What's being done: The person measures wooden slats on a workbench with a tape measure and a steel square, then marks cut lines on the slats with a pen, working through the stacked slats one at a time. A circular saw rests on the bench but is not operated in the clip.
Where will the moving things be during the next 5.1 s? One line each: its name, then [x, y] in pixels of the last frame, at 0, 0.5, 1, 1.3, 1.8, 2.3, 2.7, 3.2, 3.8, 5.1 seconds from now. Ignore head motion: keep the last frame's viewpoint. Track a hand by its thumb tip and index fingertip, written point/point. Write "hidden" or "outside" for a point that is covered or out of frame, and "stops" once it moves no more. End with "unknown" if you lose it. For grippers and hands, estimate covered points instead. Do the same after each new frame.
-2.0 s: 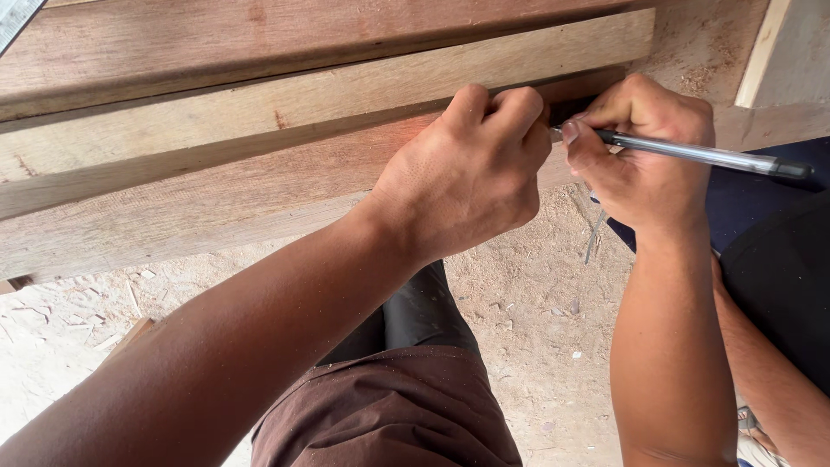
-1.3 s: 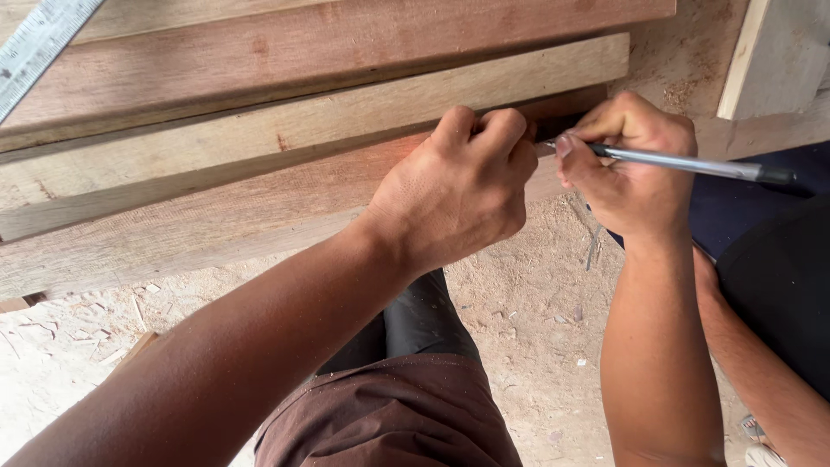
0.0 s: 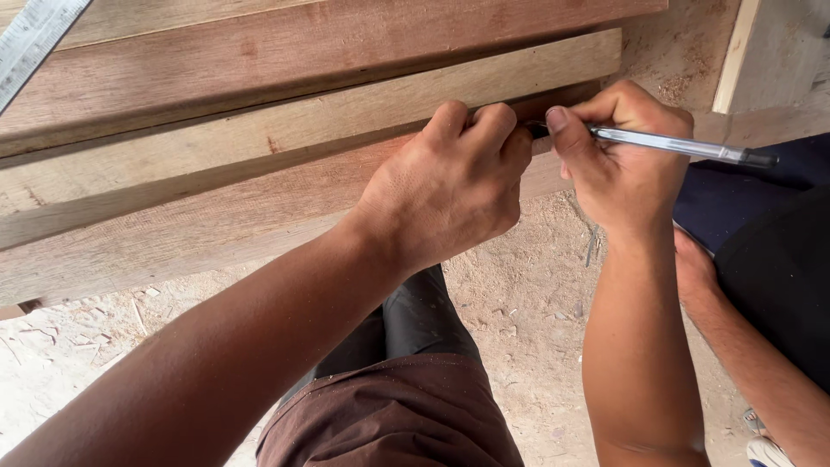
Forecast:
ballpoint pen: [655, 141] [659, 126] [656, 126] [655, 126] [655, 128] [657, 127] [666, 184] [625, 157] [597, 145] [577, 213]
orange tape measure: hidden [532, 126] [527, 127] [527, 126] [528, 126] [529, 126] [528, 133] [546, 107] [346, 186] outside
reddish-brown wooden slat: [279, 201] [279, 201] [279, 201] [279, 201] [279, 201] [279, 201] [279, 201] [279, 201] [270, 218] [225, 291]
left hand: [481, 165]/[458, 182] [490, 160]/[471, 173] [481, 168]/[463, 179] [480, 172]/[461, 180] [482, 171]/[461, 179] [476, 173]/[458, 182] [478, 184]/[464, 185] [510, 162]/[487, 163] [328, 250]/[331, 224] outside
right hand: [555, 110]/[569, 133] [550, 102]/[565, 124] [542, 106]/[559, 128] [541, 104]/[560, 126] [542, 102]/[561, 125] [548, 102]/[566, 127] [614, 120]/[621, 106] [575, 124]/[594, 90] [550, 111]/[565, 86] [486, 208]/[516, 156]

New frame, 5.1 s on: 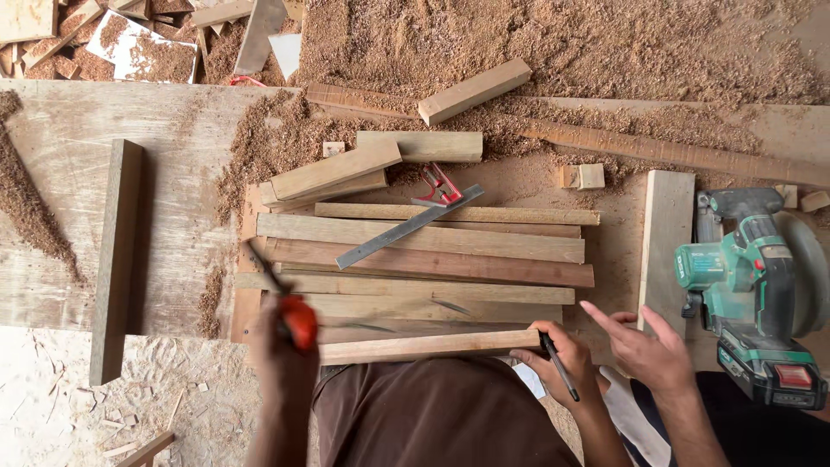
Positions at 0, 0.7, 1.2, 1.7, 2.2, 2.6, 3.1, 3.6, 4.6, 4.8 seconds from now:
ballpoint pen: [559, 366] [575, 370] [586, 365] [585, 329] [524, 232] [467, 198] [489, 199] [666, 280] [625, 368] [632, 392]
orange tape measure: [297, 322] [293, 380] [274, 364] [297, 328] [285, 268] [307, 238] [308, 248] stops
steel combination square with red head: [425, 215] [425, 215] [425, 215] [425, 215] [425, 215] [420, 216] [418, 200] [507, 278] [494, 266] [503, 248]
reddish-brown wooden slat: [396, 348] [399, 351] [388, 338] [413, 308] [426, 311] stops
left hand: [270, 306]/[289, 292] [258, 343]/[279, 346] [250, 331]/[256, 330] [274, 294]/[277, 311] [307, 246]/[288, 238] [340, 214]/[310, 200] [359, 219]/[315, 188] [494, 292]/[490, 245] [506, 326]/[508, 259] [505, 300]/[516, 246]
right hand: [513, 352]/[531, 331] [513, 350]/[522, 341] [531, 344]/[544, 324] [537, 315]/[570, 305] [482, 242]/[488, 219] [451, 198]/[432, 185] [457, 192]/[448, 184] [539, 271]/[543, 254] [517, 329]/[518, 317] [575, 369]/[567, 366]

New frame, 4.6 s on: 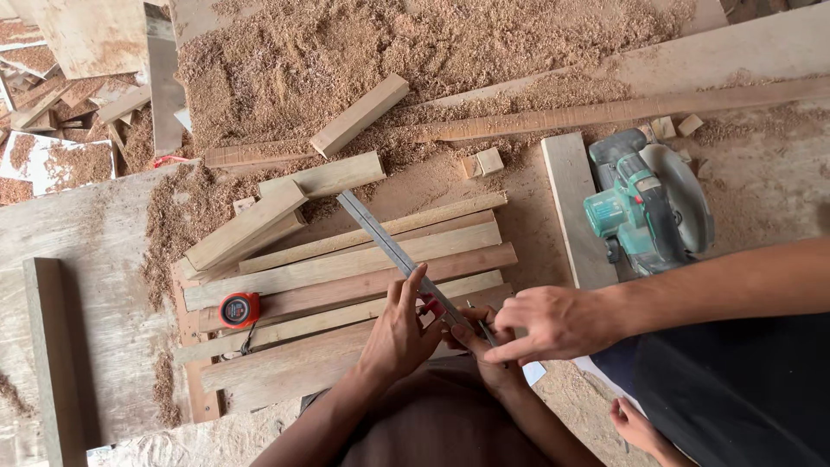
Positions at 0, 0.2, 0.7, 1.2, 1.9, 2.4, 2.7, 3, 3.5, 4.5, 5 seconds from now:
ballpoint pen: [492, 339] [499, 360] [503, 324] [508, 293] stops
steel combination square with red head: [412, 272] [419, 253] [419, 228] [368, 233] [380, 240] [380, 240] [378, 237] [379, 240] [262, 174] [215, 185] [215, 185]
left hand: [439, 325]/[421, 263] [436, 300]/[428, 247] [433, 269]/[430, 237] [411, 298]/[382, 248] [412, 298]/[390, 252] [412, 294]/[391, 251] [411, 294]/[390, 250] [411, 292]/[389, 248] [319, 205]/[274, 169] [204, 417]/[144, 418] unknown
right hand: [449, 325]/[448, 313] [512, 345]/[504, 345] [526, 349]/[513, 360] [482, 312]/[509, 277] [477, 305]/[507, 271] [522, 300]/[511, 291] [533, 316]/[521, 306] [528, 297]/[520, 284] [524, 287]/[516, 280] [529, 295]/[523, 292] [532, 274]/[528, 282]

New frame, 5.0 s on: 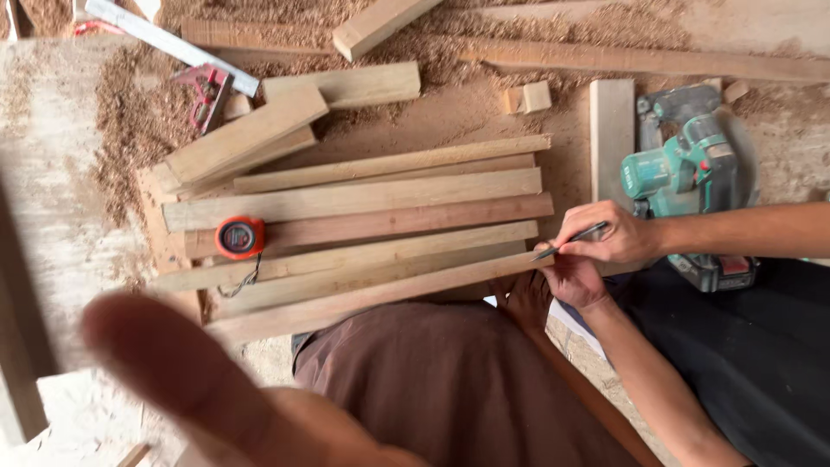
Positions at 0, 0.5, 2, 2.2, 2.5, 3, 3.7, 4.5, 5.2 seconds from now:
right hand: [563, 228]/[561, 236] [542, 267]/[534, 257] [541, 263]/[539, 257] [540, 268]/[538, 264] [556, 274]/[549, 268] [567, 258]/[567, 247] [577, 211]/[573, 208] [547, 234]/[517, 220] [494, 248]/[505, 241]

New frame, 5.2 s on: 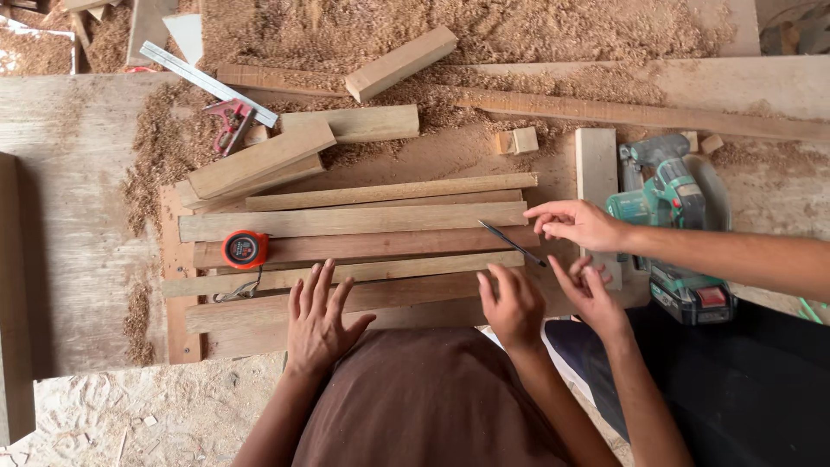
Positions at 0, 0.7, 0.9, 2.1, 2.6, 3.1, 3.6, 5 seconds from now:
orange tape measure: [244, 249] [244, 249] [244, 249] [248, 240] [227, 229] [276, 253] [400, 306] [312, 328]
left hand: [372, 317]/[346, 275] [298, 304]/[222, 291] [196, 310]/[121, 342] [271, 227]/[178, 193] [207, 190]/[164, 176] [247, 216]/[224, 207] [402, 290]/[414, 263] [339, 326]/[307, 287]
right hand: [482, 274]/[493, 267] [474, 231]/[475, 220] [418, 283]/[412, 273] [436, 316]/[451, 308] [436, 314]/[453, 312] [430, 341]/[445, 302] [399, 344]/[397, 311] [435, 301]/[440, 283]

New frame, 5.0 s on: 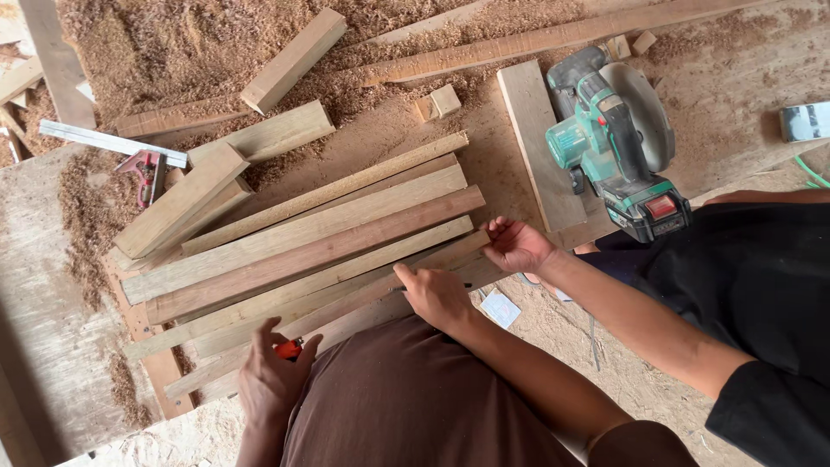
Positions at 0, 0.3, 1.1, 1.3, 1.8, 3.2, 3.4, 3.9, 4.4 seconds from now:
ballpoint pen: hidden hidden hidden hidden hidden [537, 244] [506, 235] [500, 238] [498, 236]
orange tape measure: [288, 349] [347, 327] [300, 309] [196, 383] [225, 388] [342, 302] [335, 309] [329, 301] [335, 292]
reddish-brown wooden slat: [331, 314] [327, 320] [358, 314] [338, 314] [327, 302] [328, 265] stops
left hand: [314, 339]/[271, 312] [358, 336]/[328, 278] [316, 308]/[312, 280] [204, 349]/[167, 344] [203, 370]/[165, 373] [360, 302]/[359, 288] [350, 301]/[332, 287] [338, 294]/[326, 297] [342, 291]/[327, 294]
right hand: [403, 287]/[403, 268] [388, 323]/[388, 300] [423, 298]/[415, 282] [411, 291]/[404, 282] [403, 285]/[377, 273] [503, 243]/[501, 242] [485, 237]/[486, 235] [475, 237]/[481, 240] [474, 236]/[482, 241]

